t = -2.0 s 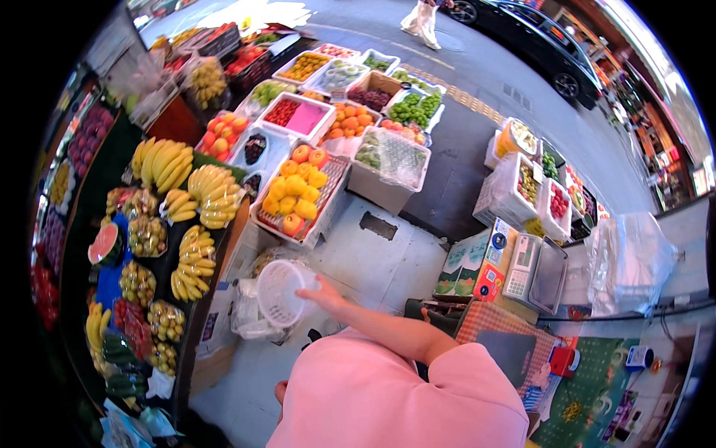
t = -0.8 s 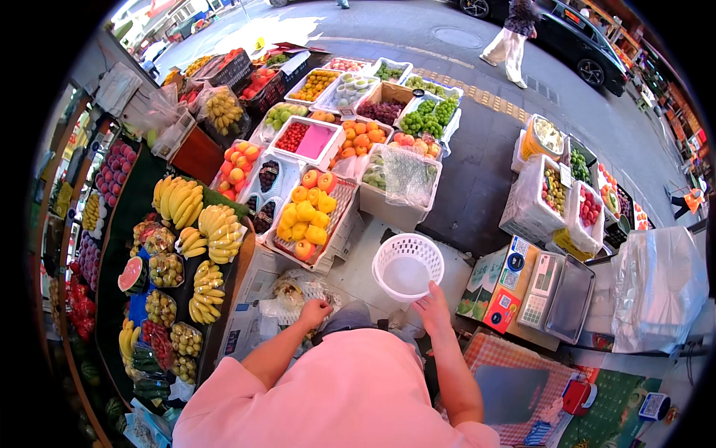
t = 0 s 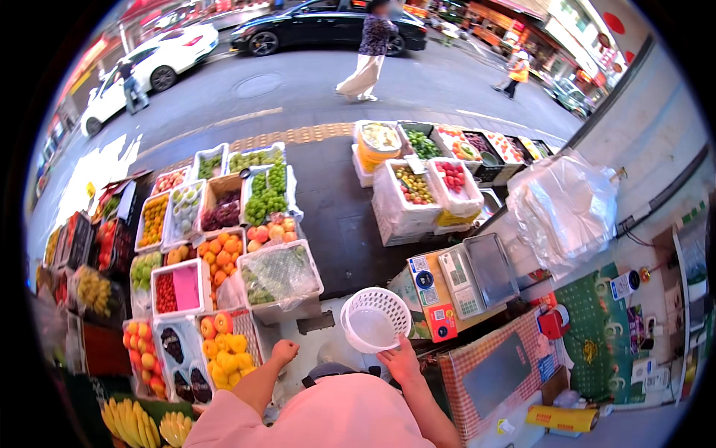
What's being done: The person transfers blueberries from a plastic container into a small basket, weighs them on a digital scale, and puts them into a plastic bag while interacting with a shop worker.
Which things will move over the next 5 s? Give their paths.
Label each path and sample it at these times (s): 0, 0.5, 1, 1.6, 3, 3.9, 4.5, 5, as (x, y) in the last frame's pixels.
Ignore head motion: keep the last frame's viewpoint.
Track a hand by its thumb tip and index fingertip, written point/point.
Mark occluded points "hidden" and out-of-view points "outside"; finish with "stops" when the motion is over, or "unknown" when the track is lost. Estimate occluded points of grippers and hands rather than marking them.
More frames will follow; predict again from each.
small white plastic basket: (375, 319) (381, 332) (357, 327) (359, 336) (359, 327) (340, 402) outside outside
left hand: (298, 347)/(296, 352) (311, 351)/(308, 356) (293, 354)/(292, 360) (301, 354)/(299, 359) (326, 368)/(325, 368) outside outside outside
right hand: (403, 335)/(392, 334) (404, 347)/(393, 347) (384, 339)/(378, 339) (386, 348)/(379, 346) (390, 339)/(375, 340) (369, 396)/(359, 399) outside outside

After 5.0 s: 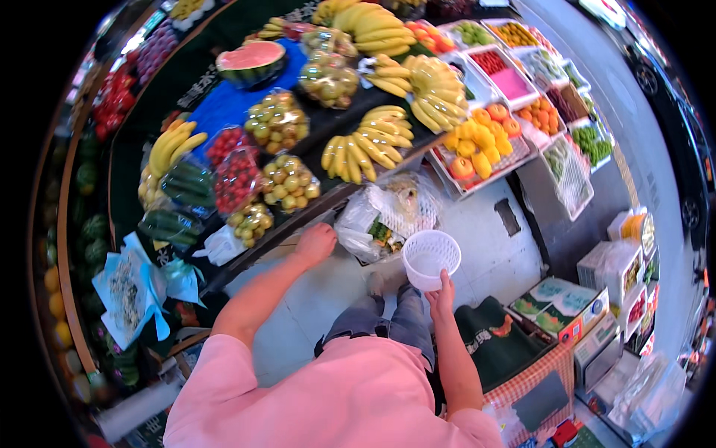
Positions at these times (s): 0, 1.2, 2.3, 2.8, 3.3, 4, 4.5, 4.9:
clear plastic bag of scraps and foam netting: (388, 217) (388, 217) (388, 217) (390, 217) (393, 213) (400, 214) (389, 229) (375, 232)
left hand: (335, 242)/(332, 240) (357, 306)/(355, 304) (352, 293)/(349, 293) (334, 251)/(332, 254) (324, 251)/(326, 253) (340, 241)/(332, 228) (302, 256)/(303, 252) (306, 252)/(305, 250)
right hand: (446, 272)/(445, 274) (448, 199)/(442, 196) (447, 223)/(448, 222) (444, 220)/(445, 222) (443, 205)/(441, 210) (451, 217)/(451, 216) (432, 275)/(448, 273) (432, 272)/(437, 271)

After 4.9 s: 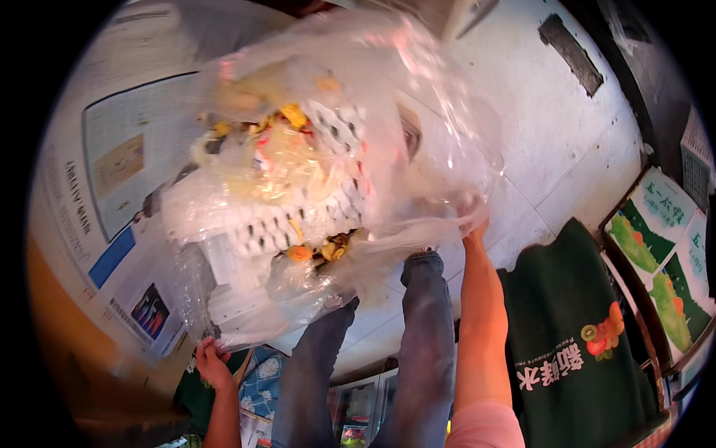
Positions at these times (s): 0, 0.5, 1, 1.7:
clear plastic bag of scraps and foam netting: (319, 185) (271, 208) (217, 242) (198, 243)
crumpled white paper scrap: (471, 213) (299, 353) (211, 262) hidden
left hand: (210, 343)/(211, 336) (212, 349)/(213, 347) (223, 350)/(217, 342) (191, 299)/(209, 303)
right hand: (466, 204)/(475, 198) (289, 338)/(303, 310) (275, 292)/(290, 260) (232, 149)/(235, 179)

